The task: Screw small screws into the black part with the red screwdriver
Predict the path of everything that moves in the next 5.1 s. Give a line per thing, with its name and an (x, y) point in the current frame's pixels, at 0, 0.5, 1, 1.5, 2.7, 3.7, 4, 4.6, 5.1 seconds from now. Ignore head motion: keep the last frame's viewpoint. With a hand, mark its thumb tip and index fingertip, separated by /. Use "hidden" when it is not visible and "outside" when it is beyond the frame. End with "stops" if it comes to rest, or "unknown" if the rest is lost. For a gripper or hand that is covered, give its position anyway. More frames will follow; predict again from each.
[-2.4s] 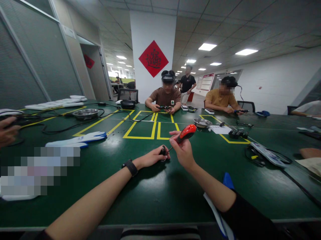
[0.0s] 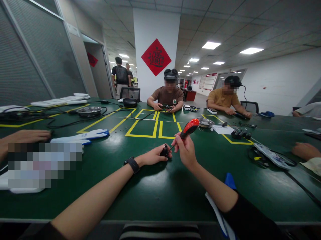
right hand: (178, 137)/(176, 136) (177, 137)/(175, 137) (177, 138)/(176, 137) (176, 139)/(175, 138) (177, 136)/(178, 130) (176, 138)/(179, 131) (178, 138)/(180, 132) (174, 141)/(174, 140) (175, 138)/(175, 140)

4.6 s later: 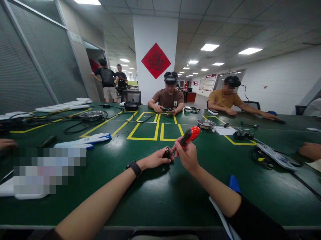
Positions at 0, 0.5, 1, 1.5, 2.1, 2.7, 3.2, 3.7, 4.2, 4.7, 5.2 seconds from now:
red and black screwdriver: (186, 138) (188, 139) (189, 134) (188, 134) (191, 135) (187, 134) (187, 135) (190, 134) (192, 138) (196, 132) (186, 145)
right hand: (177, 143)/(176, 143) (178, 141)/(177, 142) (184, 137)/(184, 131) (183, 139)/(182, 134) (184, 139)/(183, 134) (181, 140)/(181, 131) (181, 141)/(180, 134) (181, 140)/(183, 137) (179, 139)/(183, 138) (188, 136)/(190, 132) (186, 139)/(182, 144)

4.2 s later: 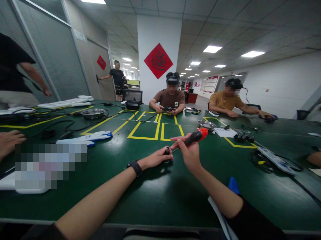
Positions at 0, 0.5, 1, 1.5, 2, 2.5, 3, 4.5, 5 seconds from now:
red and black screwdriver: (192, 139) (196, 133) (186, 145) (184, 147) stops
small black plastic part: (167, 153) (167, 153) (166, 155) (166, 151) (162, 144) (122, 133) (119, 136) (168, 164) (169, 165)
left hand: (173, 156)/(173, 156) (173, 156)/(173, 156) (169, 162)/(172, 157) (170, 156)/(169, 153) (165, 147)/(164, 149) (123, 136)/(120, 136) (121, 130)/(120, 134) (174, 169)/(174, 159) (127, 140)/(113, 138)
right hand: (179, 140)/(183, 139) (188, 137)/(191, 133) (186, 139)/(182, 144) (184, 140)/(181, 145) stops

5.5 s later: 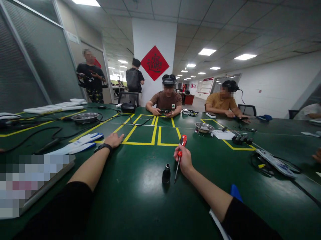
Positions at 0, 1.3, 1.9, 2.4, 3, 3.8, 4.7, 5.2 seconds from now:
left hand: (124, 135)/(117, 134) (150, 144)/(153, 139) (142, 139)/(142, 136) (147, 161)/(152, 154) (154, 150)/(156, 149) (155, 156)/(160, 151) (154, 154)/(153, 151) (154, 154)/(153, 150)
right hand: (180, 145)/(177, 150) (181, 145)/(178, 150) (181, 145)/(178, 150) (181, 144)/(178, 150) (181, 145)/(179, 150) (179, 142)/(177, 147) (180, 143)/(177, 147) (172, 148)/(171, 149)

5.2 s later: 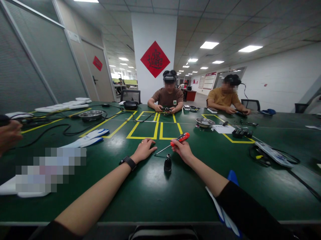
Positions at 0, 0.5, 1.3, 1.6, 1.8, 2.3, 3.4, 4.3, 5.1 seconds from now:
red and black screwdriver: (176, 141) (177, 141) (181, 138) (174, 153) (176, 154) (174, 159) stops
small black plastic part: (168, 164) (168, 164) (168, 164) (168, 164) (168, 164) (168, 164) (168, 164) (168, 164) (166, 156)
single small screw: hidden hidden (156, 141) (155, 140) (158, 139) (164, 148) (166, 146) (166, 147) (171, 142)
left hand: (156, 147)/(155, 143) (156, 148)/(156, 143) (157, 141)/(153, 147) (155, 138)/(155, 143) (158, 139)/(158, 139) (167, 145)/(164, 144) (168, 146)/(168, 143) (167, 146)/(165, 144) (169, 164)/(168, 156)
right hand: (173, 141)/(172, 141) (175, 139)/(174, 140) (179, 137)/(179, 135) (175, 152)/(171, 153) (176, 152)/(171, 156) (163, 151)/(165, 150) (168, 147)/(167, 148) (167, 148)/(166, 147) (173, 143)/(172, 144)

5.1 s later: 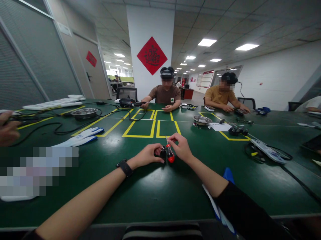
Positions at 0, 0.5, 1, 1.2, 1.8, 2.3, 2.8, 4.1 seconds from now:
red and black screwdriver: (170, 153) (170, 153) (170, 153) (170, 153) (169, 154) (170, 150) (192, 130) (185, 138)
small black plastic part: (162, 155) (159, 147) (159, 148) (159, 148) (162, 152) stops
single small screw: (167, 140) (163, 147) (163, 148) (163, 148) hidden hidden hidden hidden
left hand: (165, 163)/(164, 154) (164, 153)/(161, 149) (164, 154)/(158, 150) (163, 155)/(158, 150) (165, 158)/(164, 153) (166, 158)/(168, 149) (168, 159)/(169, 152) (168, 158)/(167, 154)
right hand: (169, 141)/(168, 142) (165, 148)/(164, 149) (165, 150)/(166, 150) (165, 150)/(164, 151) (173, 147)/(166, 147) (175, 146)/(169, 145) (190, 128)/(189, 131) (175, 143)/(175, 138)

